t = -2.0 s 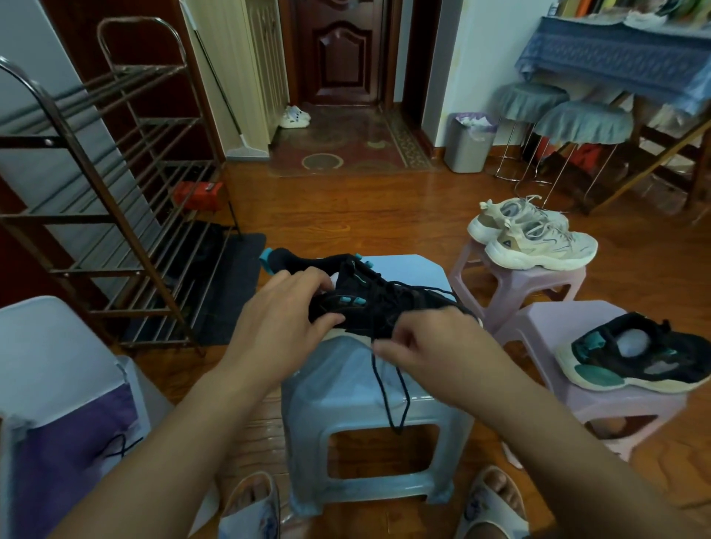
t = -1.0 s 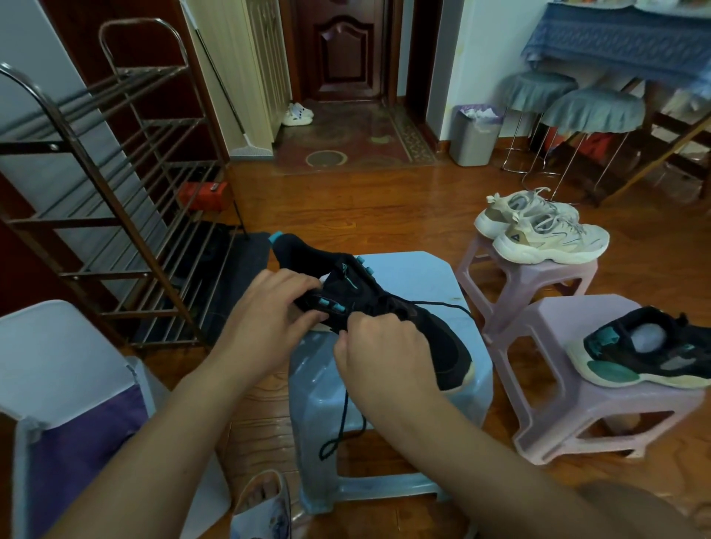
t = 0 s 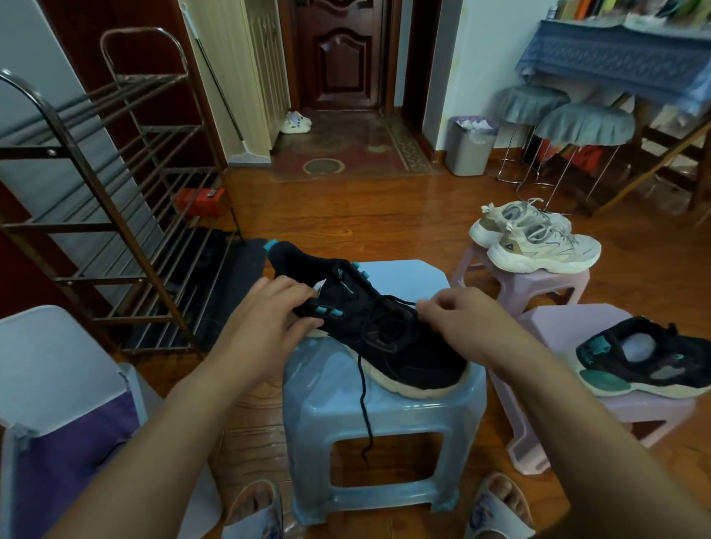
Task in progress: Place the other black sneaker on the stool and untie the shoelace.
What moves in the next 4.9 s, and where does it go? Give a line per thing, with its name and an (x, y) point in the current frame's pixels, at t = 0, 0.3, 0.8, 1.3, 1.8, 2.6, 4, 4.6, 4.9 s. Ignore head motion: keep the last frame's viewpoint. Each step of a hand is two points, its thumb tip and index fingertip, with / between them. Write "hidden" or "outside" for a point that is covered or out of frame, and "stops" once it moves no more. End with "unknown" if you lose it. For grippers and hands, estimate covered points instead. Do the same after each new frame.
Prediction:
black sneaker with teal accents: (369, 322) (365, 322) (368, 323) (367, 324) (365, 323) (355, 314) (357, 309) (360, 306) (365, 311)
black shoelace: (383, 322) (372, 322) (388, 315) (399, 302) (375, 321) (369, 320) (371, 311) (386, 349) (370, 348)
left hand: (319, 317)/(322, 305) (319, 319)/(324, 303) (316, 318)/(322, 299) (314, 321)/(323, 302) (314, 321)/(322, 303) (321, 317)/(325, 295) stops
right hand: (415, 301)/(424, 328) (381, 300)/(379, 300) (416, 284)/(421, 313) (464, 287)/(462, 295) (388, 298)/(377, 294) (356, 320)/(370, 317) (363, 321)/(378, 315) (363, 325)/(384, 332) (365, 446)/(385, 453)

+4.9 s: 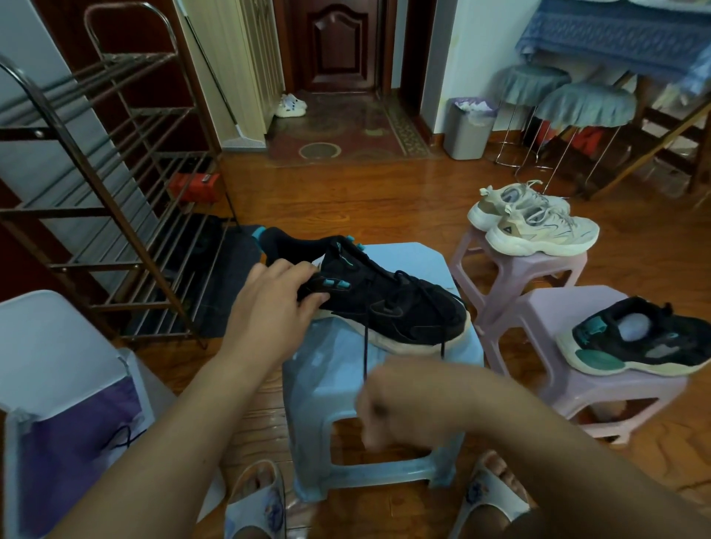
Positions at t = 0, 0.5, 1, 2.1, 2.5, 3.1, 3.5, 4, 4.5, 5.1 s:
black shoelace: (369, 328) (369, 384) (414, 301) (406, 301) (449, 276) (467, 298) (438, 301) (457, 308) (452, 284) (508, 267)
right hand: (365, 423)/(384, 429) (352, 319)/(371, 338) (439, 287)/(413, 293) (409, 289)/(430, 302) (520, 267)/(516, 275) (513, 264)/(508, 291) (473, 276)/(477, 276) (452, 301)/(450, 300) (465, 267)/(465, 287) (557, 221)/(551, 228)

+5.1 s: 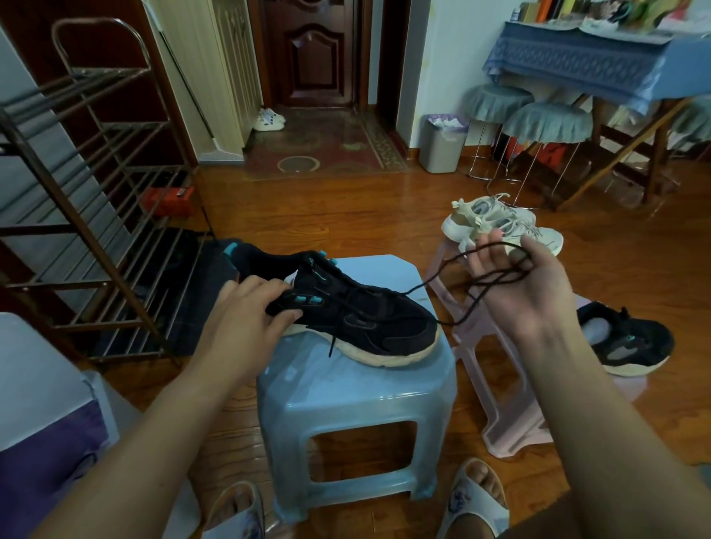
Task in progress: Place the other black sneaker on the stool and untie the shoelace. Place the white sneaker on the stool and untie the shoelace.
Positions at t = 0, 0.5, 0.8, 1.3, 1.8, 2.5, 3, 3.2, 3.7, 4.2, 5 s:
black sneaker with teal accents: (336, 306) (334, 308) (338, 307) (337, 307) (335, 304) (324, 308) (324, 308) (324, 308) (324, 308) (365, 284) (575, 282)
black shoelace: (472, 278) (381, 290) (391, 293) (405, 296) (527, 278) (394, 364) (37, 464) (43, 463) (91, 478) stops
left hand: (296, 305)/(295, 293) (296, 307)/(297, 293) (298, 303)/(297, 289) (297, 305)/(295, 291) (298, 305)/(294, 291) (351, 329)/(427, 358) (26, 464)/(39, 441) (10, 458)/(13, 440) (198, 297)/(211, 229) (294, 289)/(301, 271) (530, 297)/(531, 289)
right hand: (517, 234)/(511, 241) (376, 329)/(374, 294) (390, 308)/(394, 303) (412, 293)/(414, 306) (543, 247)/(527, 241) (392, 293)/(381, 315) (110, 497)/(138, 384) (188, 425)/(187, 386) (321, 318)/(308, 319) (432, 281)/(421, 275) (595, 285)/(586, 278)

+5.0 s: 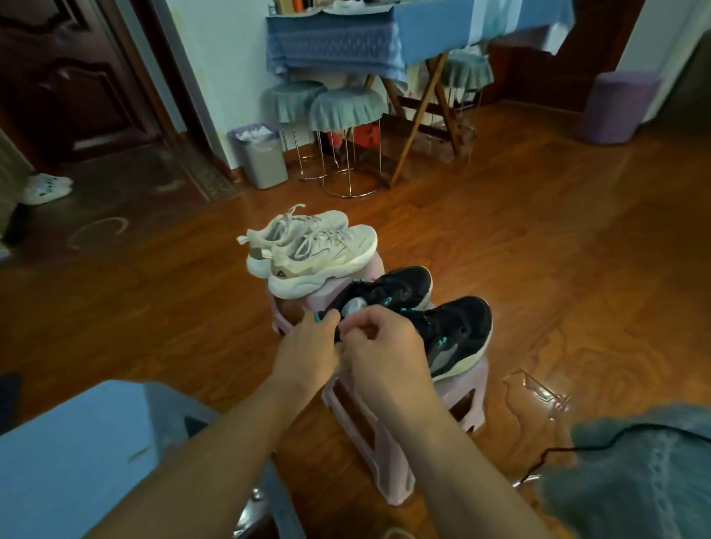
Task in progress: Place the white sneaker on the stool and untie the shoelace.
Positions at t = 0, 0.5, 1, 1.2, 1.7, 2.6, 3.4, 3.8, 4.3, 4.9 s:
black sneaker with teal accents: (378, 293) (370, 310) stops
white sneaker: (322, 260) (322, 260) (326, 257) (308, 258) outside outside outside outside outside outside
white shoelace: (324, 241) (324, 241) (324, 241) (324, 241) (324, 241) (324, 241) (163, 417) (179, 410) (181, 354) (173, 417)
left hand: (335, 335)/(336, 321) (142, 379)/(139, 346) (104, 393)/(113, 364) (103, 398)/(105, 372) outside outside outside outside outside outside
right hand: (355, 327)/(336, 328) (269, 315)/(267, 326) (261, 268)/(273, 266) (266, 251)/(278, 261) outside outside outside outside outside outside

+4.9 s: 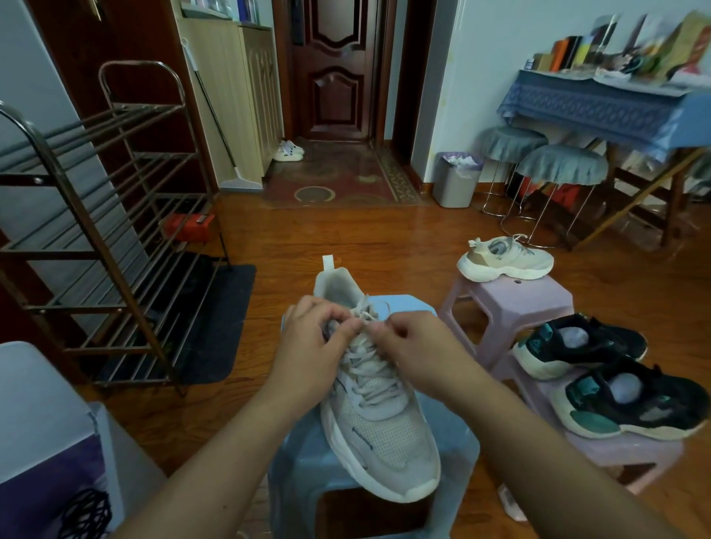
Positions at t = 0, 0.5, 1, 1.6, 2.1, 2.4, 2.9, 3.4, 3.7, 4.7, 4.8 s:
white shoelace: (367, 345) (366, 338) (366, 348) (364, 361) (362, 358) (363, 355) (375, 347) (363, 362) (359, 359) (366, 348) (360, 341)
left hand: (359, 318)/(355, 325) (354, 308)/(353, 314) (227, 314)/(233, 328) (348, 350)/(345, 322) (339, 355)/(333, 334) (341, 355)/(337, 332) (333, 358)/(336, 332) (334, 353)/(332, 329) (340, 352)/(339, 327) (364, 319)/(369, 329) (340, 306)/(348, 311)
right hand: (367, 319)/(385, 353) (396, 306)/(391, 277) (446, 319)/(441, 311) (356, 327)/(349, 311) (353, 329)/(351, 331) (346, 319)/(337, 312) (390, 305)/(385, 310) (347, 306)/(338, 281) (350, 340)/(340, 335) (380, 326)/(387, 324) (379, 327)/(386, 326)

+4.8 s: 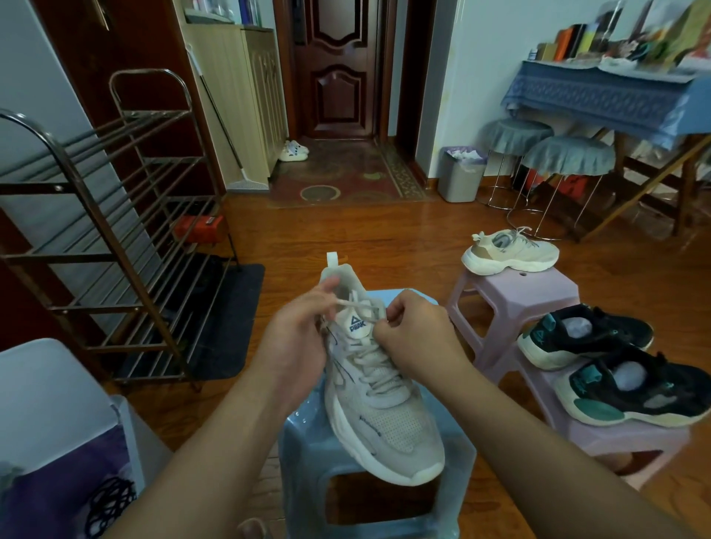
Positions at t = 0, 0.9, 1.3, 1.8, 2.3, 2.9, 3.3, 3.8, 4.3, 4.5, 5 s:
white sneaker: (380, 378) (368, 382) (364, 378) (365, 383) (376, 367) (377, 370) (383, 372) (383, 371) (384, 368) (384, 370) (387, 380)
white shoelace: (364, 333) (356, 349) (307, 330) (348, 358) (381, 335) (390, 323) (383, 350) (380, 348) (389, 350) (381, 351) (385, 356)
left hand: (342, 298)/(350, 303) (343, 290)/(345, 296) (220, 319)/(220, 309) (311, 325)/(340, 308) (318, 330)/(335, 319) (315, 337)/(328, 325) (344, 341)/(358, 312) (340, 327)/(355, 311) (340, 327)/(352, 314) (342, 326)/(353, 315) (349, 327)/(360, 318)
right hand: (382, 319)/(388, 318) (373, 322)/(382, 324) (377, 321)/(387, 327) (321, 314)/(325, 280) (431, 272)/(422, 276) (489, 272)/(482, 275) (414, 296)/(409, 294) (378, 319)/(392, 334) (420, 310)/(415, 324) (375, 318)/(388, 334) (402, 326)/(404, 335)

